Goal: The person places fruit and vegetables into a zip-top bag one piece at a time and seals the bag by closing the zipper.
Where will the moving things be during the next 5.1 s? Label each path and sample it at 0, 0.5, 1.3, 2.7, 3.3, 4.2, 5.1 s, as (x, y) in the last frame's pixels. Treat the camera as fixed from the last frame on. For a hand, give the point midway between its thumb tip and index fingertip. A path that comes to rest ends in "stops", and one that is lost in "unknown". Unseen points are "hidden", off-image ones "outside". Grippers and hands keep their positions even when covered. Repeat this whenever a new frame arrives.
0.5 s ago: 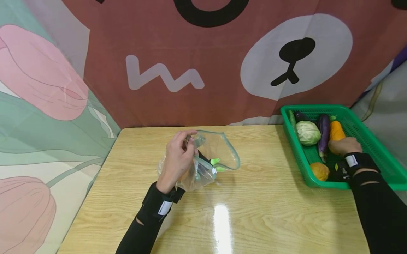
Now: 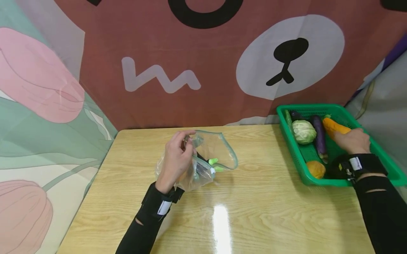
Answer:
long orange squash: (340, 131) (317, 131) (269, 130) (205, 154) (200, 157) (189, 175) (186, 179)

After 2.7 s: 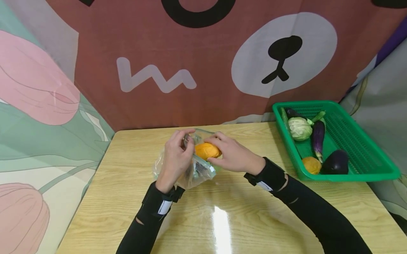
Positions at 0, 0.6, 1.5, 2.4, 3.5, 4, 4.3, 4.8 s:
long orange squash: (201, 152) (196, 156) (186, 174) (184, 178) stops
right hand: (207, 152) (196, 156) (196, 162) (235, 128) (276, 117) (277, 122) (282, 122) (285, 133)

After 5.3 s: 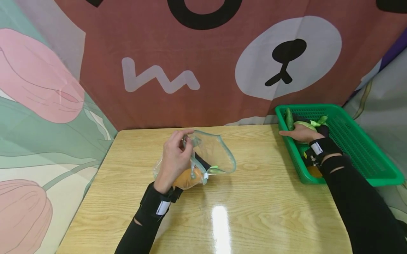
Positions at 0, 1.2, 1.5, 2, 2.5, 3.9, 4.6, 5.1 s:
green cucumber: (291, 124) (275, 118) (264, 124) (253, 123) (225, 135) (204, 156) (200, 155) (192, 163)
right hand: (289, 128) (272, 118) (262, 120) (250, 117) (221, 133) (202, 158) (198, 156) (201, 162)

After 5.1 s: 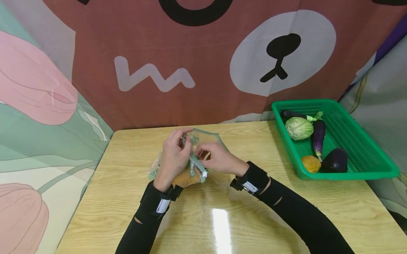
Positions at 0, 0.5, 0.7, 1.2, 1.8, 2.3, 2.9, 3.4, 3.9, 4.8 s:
green cucumber: (187, 162) (184, 170) stops
right hand: (196, 161) (199, 158) (214, 146) (262, 125) (291, 122) (296, 125) (298, 130) (296, 130) (296, 132) (299, 123)

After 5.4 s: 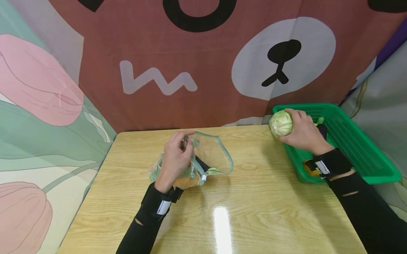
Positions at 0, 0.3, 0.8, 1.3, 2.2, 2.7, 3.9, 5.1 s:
pale green cabbage: (282, 124) (271, 129) (239, 143) (213, 153) (204, 160) (199, 160) (188, 171) (188, 171)
right hand: (284, 124) (273, 128) (239, 144) (214, 153) (204, 160) (196, 158) (202, 158) (274, 142)

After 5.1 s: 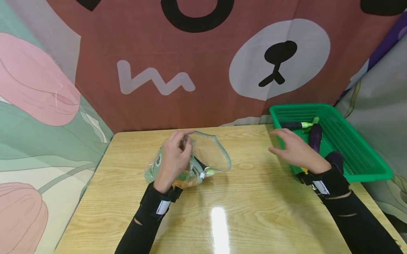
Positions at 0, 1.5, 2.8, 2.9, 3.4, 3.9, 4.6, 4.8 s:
round yellow-orange fruit: (305, 169) (305, 165) (304, 162) (303, 160) (300, 148) (278, 145) (238, 147) (227, 149)
right hand: (271, 141) (308, 165) (304, 162) (304, 162) (297, 150) (276, 144) (235, 146) (225, 148)

